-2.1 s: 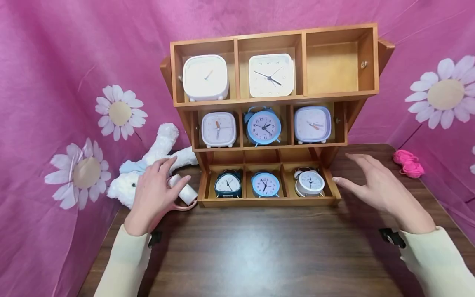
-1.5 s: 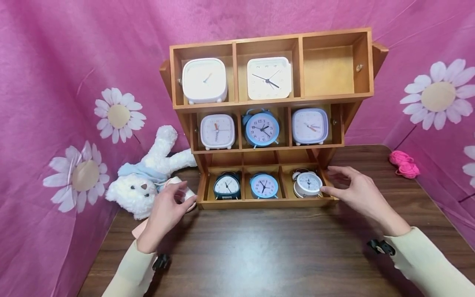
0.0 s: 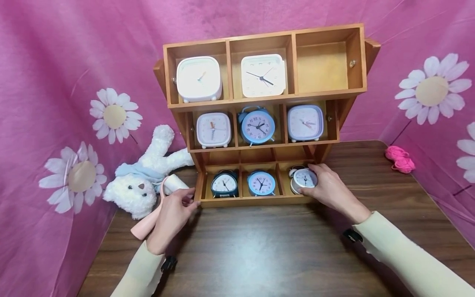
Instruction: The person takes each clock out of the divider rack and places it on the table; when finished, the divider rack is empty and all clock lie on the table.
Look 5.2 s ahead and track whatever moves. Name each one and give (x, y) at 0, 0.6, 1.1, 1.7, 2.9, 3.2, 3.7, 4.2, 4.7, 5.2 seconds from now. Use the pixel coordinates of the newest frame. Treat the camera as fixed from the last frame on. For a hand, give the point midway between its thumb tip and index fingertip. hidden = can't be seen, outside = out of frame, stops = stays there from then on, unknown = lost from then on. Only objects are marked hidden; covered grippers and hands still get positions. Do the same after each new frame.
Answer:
white round twin-bell alarm clock: (304, 181) (302, 180) (302, 180) (310, 176) (357, 171) (351, 172) stops
right hand: (310, 179) (307, 179) (308, 178) (317, 173) (366, 167) (362, 168) (361, 169) (363, 167) (342, 165) (318, 174)

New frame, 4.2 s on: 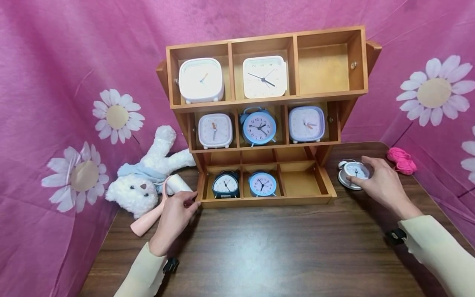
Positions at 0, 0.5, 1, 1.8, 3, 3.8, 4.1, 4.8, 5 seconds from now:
light blue round twin-bell alarm clock: (263, 184) (263, 184) (263, 184) (263, 184) (260, 182) (260, 178) (262, 175) (296, 183) (317, 185)
right hand: (364, 168) (343, 166) (319, 175) (283, 178) (263, 180) (264, 177) (266, 173) (300, 178) (322, 179)

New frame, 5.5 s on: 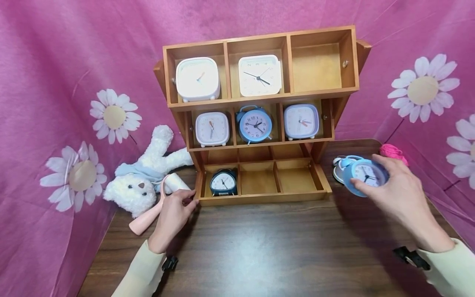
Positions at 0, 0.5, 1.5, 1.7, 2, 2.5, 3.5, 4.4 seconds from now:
light blue round twin-bell alarm clock: (364, 177) (390, 169) (377, 168) (376, 170) stops
right hand: (373, 168) (402, 160) (386, 161) (385, 162) (385, 164) (386, 162) (330, 166) (263, 183)

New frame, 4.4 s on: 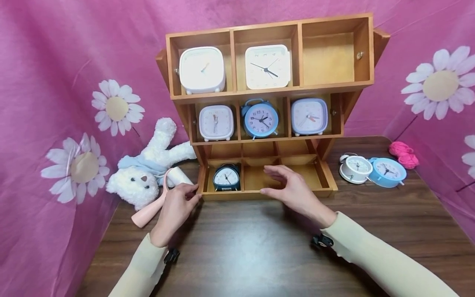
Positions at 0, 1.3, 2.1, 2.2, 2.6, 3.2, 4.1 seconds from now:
right hand: (268, 180) (232, 176) (227, 178) (226, 178) (226, 179) (227, 177) (230, 174)

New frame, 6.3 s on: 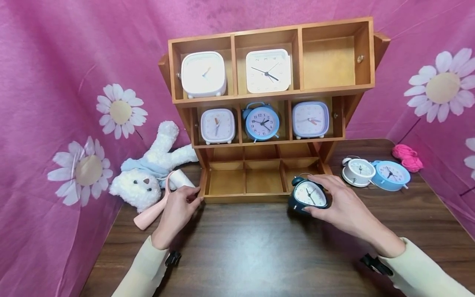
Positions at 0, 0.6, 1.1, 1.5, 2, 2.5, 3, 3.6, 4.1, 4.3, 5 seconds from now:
dark teal rounded triangular alarm clock: (308, 196) (340, 193) (365, 198) (368, 203) (368, 203) (368, 204) (362, 206) stops
right hand: (311, 194) (347, 193) (373, 196) (375, 199) (372, 201) (372, 202) (371, 193) (358, 168) (340, 142) (335, 134) (327, 125)

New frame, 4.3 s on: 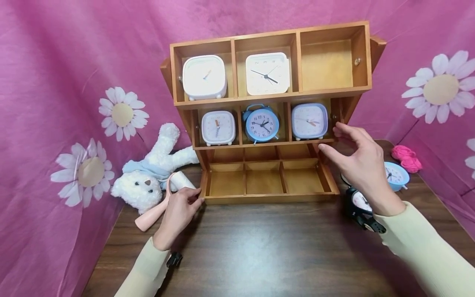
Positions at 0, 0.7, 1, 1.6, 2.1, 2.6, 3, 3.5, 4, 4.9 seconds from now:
lavender rounded square alarm clock: (310, 121) (310, 121) (310, 121) (309, 120) (309, 119) (309, 118) (311, 119) (319, 131) (340, 153) (398, 185)
right hand: (334, 135) (326, 126) (321, 124) (318, 122) (318, 121) (319, 121) (321, 121) (330, 132) (348, 154) (413, 186)

